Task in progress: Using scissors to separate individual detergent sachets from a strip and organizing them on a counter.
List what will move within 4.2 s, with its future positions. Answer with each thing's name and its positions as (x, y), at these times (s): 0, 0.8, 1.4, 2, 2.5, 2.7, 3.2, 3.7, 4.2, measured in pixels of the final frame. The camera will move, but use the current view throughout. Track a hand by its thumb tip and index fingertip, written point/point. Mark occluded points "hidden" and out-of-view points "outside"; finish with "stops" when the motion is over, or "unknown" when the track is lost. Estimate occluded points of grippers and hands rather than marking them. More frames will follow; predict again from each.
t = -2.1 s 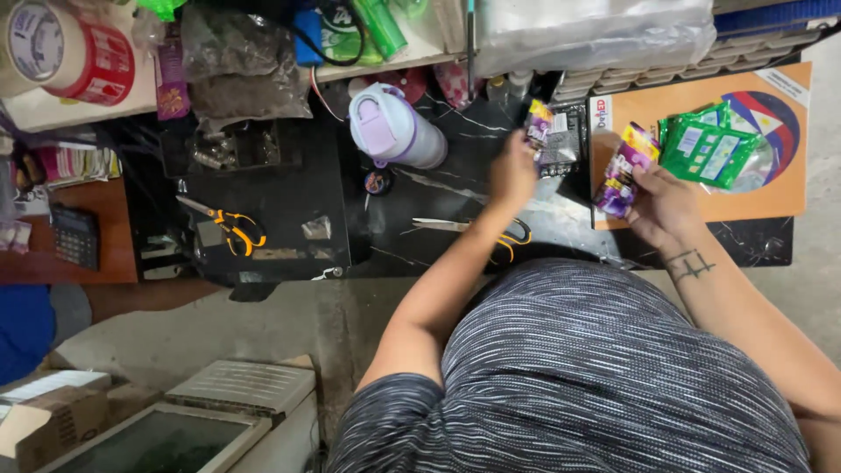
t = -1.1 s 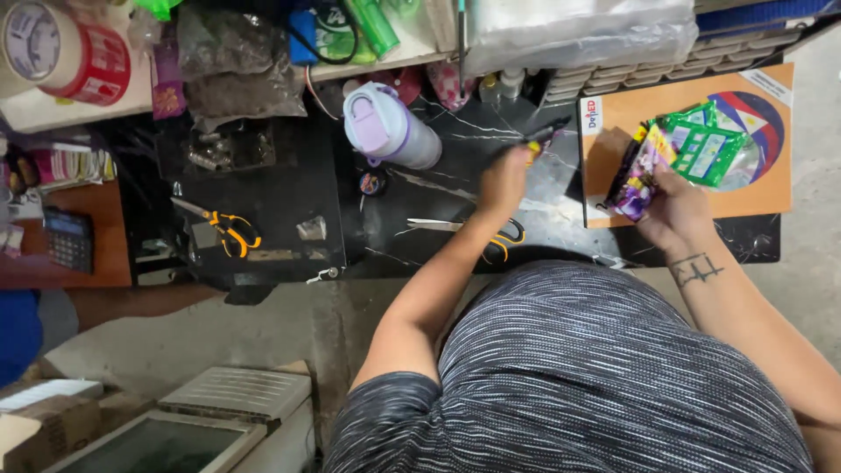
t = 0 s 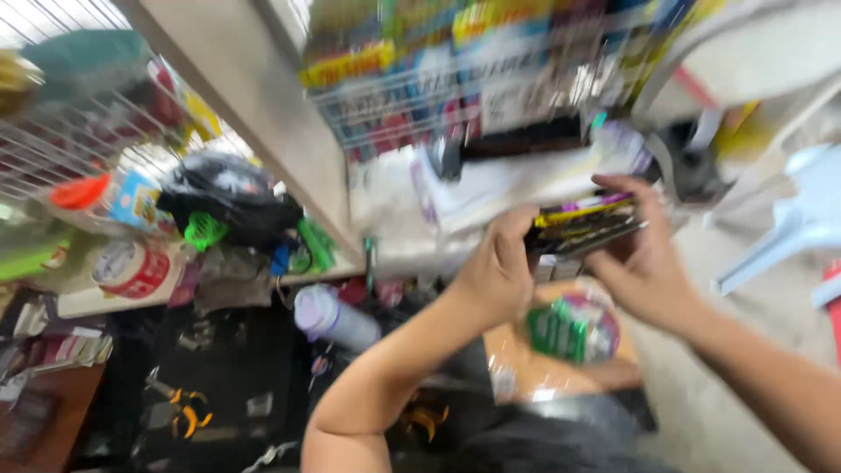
purple Downy sachets: (585, 225) outside (639, 9) stops
green Joy sachets: hidden hidden outside outside outside outside (576, 14) (530, 60) (707, 221)
blue Joy sachets: hidden hidden outside outside outside outside outside outside (664, 129)
left hand: (538, 254)/(532, 214) (551, 23)/outside (527, 46)/outside (519, 29)/outside outside outside (632, 43)/outside (587, 77)/(527, 16) (676, 201)/(701, 163)
right hand: (585, 253)/(601, 188) (594, 5)/outside outside outside outside outside outside outside (701, 92)/(651, 141)

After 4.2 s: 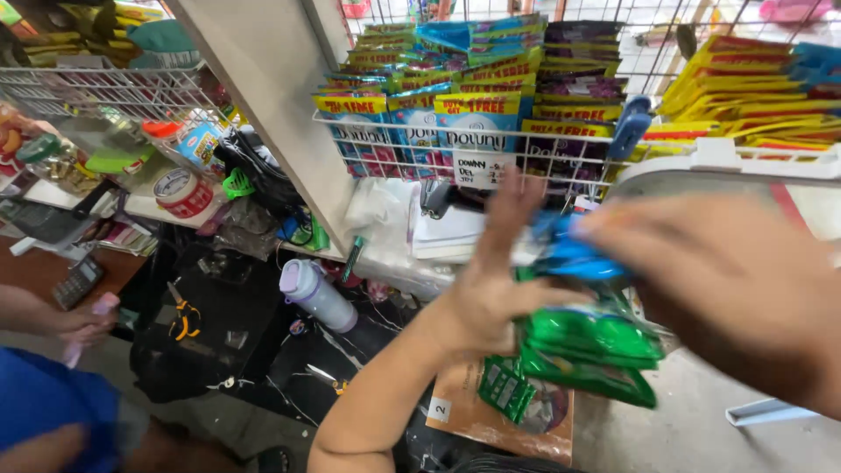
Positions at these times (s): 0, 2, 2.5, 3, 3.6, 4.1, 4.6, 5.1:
green Joy sachets: (589, 344) (402, 357) (418, 363) (416, 366) (371, 361) (335, 357) (357, 351) (370, 347)
blue Joy sachets: (578, 250) (407, 322) (412, 330) (416, 337) (406, 348) stops
yellow sachets: hidden (575, 356) (470, 376) (477, 361) stops
orange and black scissors: (338, 385) (338, 385) (338, 385) (338, 385) (338, 385) (366, 402) (391, 403) (393, 407)
left hand: (578, 316)/(592, 292) (409, 388)/(397, 336) (422, 375)/(425, 364) (410, 367)/(406, 349) (374, 368)/(359, 336) (343, 363)/(321, 338) (356, 359)/(345, 331) (372, 359)/(362, 329)
right hand: (605, 231)/(574, 255) (568, 382)/(580, 361) (483, 376)/(480, 365) (418, 391)/(438, 359) (376, 403)/(379, 397) (387, 433)/(393, 401) (411, 448)/(415, 421) (411, 445)/(413, 425)

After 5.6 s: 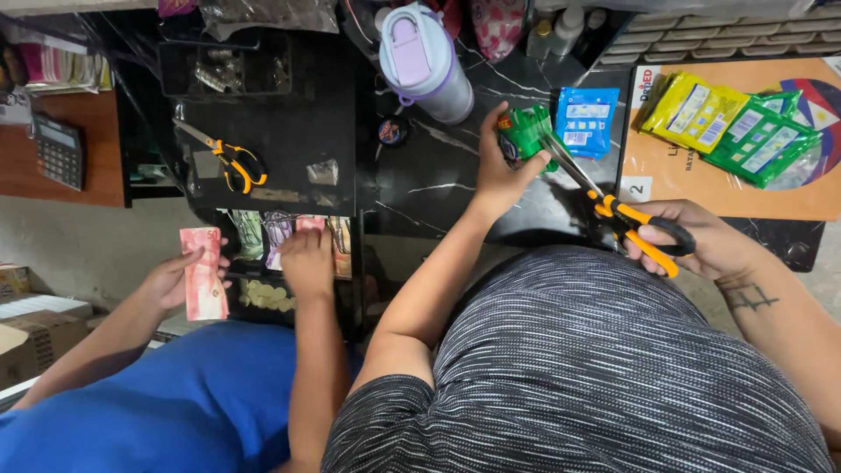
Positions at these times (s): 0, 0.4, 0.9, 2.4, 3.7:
green Joy sachets: (527, 135) (535, 135) (523, 130) (564, 168) (573, 233)
orange and black scissors: (606, 204) (599, 196) (614, 204) (621, 225) (621, 225)
left hand: (544, 154)/(505, 106) (552, 153)/(514, 109) (526, 152)/(489, 117) (582, 201)/(561, 131) (542, 256)/(593, 183)
right hand: (644, 234)/(613, 221) (621, 231)/(600, 205) (628, 238)/(615, 202) (582, 171)/(578, 170) (738, 171)/(735, 177)

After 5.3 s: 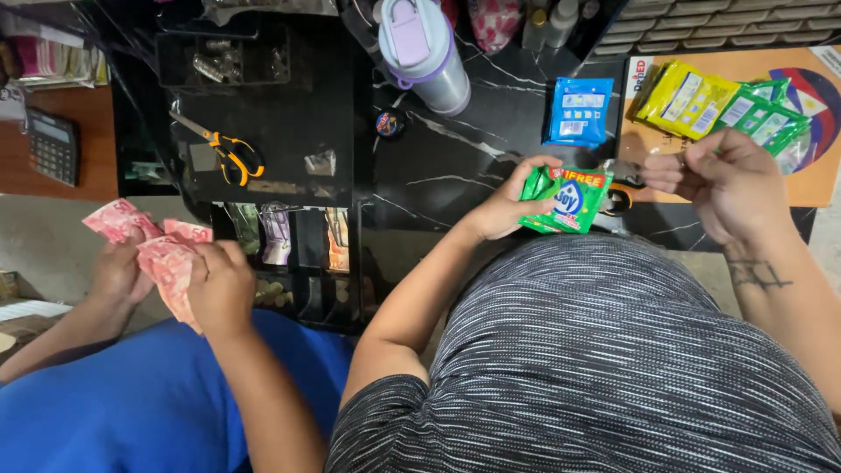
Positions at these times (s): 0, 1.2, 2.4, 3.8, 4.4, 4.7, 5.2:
green Joy sachets: (565, 200) (517, 157) (542, 178) (491, 164) stops
strip of clear tape: (631, 160) (686, 150) hidden (565, 167) (568, 206) (568, 203) (570, 185)
left hand: (554, 206)/(556, 166) (508, 165)/(503, 122) (547, 195)/(548, 145) (557, 177)/(562, 152) (567, 207)/(568, 191) (559, 200)/(561, 186) (566, 183)/(571, 177)
right hand: (689, 153)/(692, 154) (640, 196)/(640, 185) (582, 183)/(580, 170) (563, 184)/(563, 172) (565, 206)/(570, 205) (572, 207)/(570, 200) (575, 192)/(569, 174)

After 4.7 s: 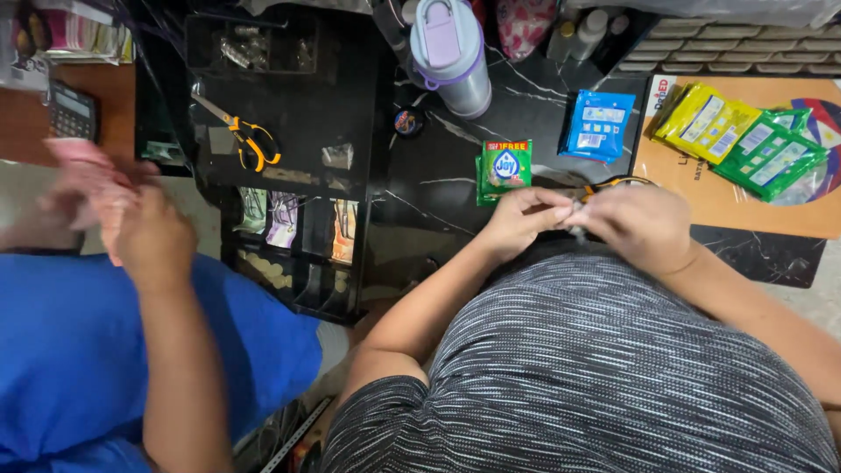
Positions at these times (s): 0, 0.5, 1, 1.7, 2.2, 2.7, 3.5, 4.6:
blue Joy sachets: (599, 125) (599, 125) (599, 125) (599, 125) (599, 125) (590, 119) (602, 145) (539, 122)
orange and black scissors: (594, 189) (594, 189) (594, 189) (594, 189) (594, 189) (594, 189) (594, 189) (623, 218)
strip of clear tape: (577, 214) (581, 196) (585, 200) (602, 200) (578, 181) (460, 171) hidden hidden
left hand: (568, 210)/(571, 197) (576, 195)/(582, 189) (578, 194)/(582, 187) (605, 202)/(614, 196) (573, 181)/(573, 174) (467, 173)/(457, 165) (473, 151)/(457, 139) (525, 103)/(519, 77)
right hand: (580, 218)/(579, 211) (586, 204)/(581, 186) (595, 200)/(589, 200) (603, 203)/(603, 198) (581, 187)/(569, 179) (572, 160)/(573, 126) (579, 195)/(625, 98) (662, 238)/(633, 200)

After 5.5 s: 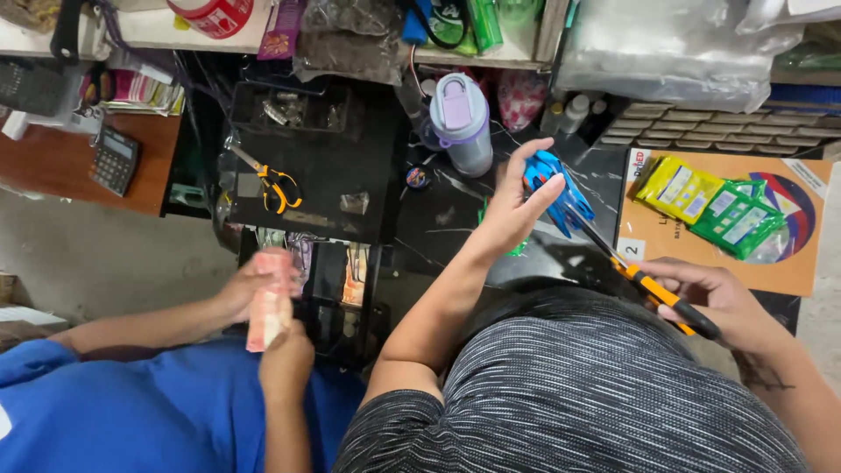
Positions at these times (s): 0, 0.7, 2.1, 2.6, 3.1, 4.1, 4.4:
blue Joy sachets: (559, 192) (543, 178) (565, 215) (570, 219) (569, 217) (554, 209) (570, 225)
orange and black scissors: (628, 269) (634, 237) hidden (611, 257) stops
left hand: (557, 181)/(549, 144) (537, 162)/(528, 138) (579, 185)/(556, 180) (572, 197)/(565, 182) (570, 209)/(569, 181) (533, 197)/(546, 166) (565, 221)/(577, 178)
right hand: (658, 312)/(637, 268) (651, 265)/(645, 233) (591, 208)/(587, 212) (604, 195)/(600, 198) (622, 188)/(615, 198) (672, 180)/(601, 183) (606, 205)/(607, 192)

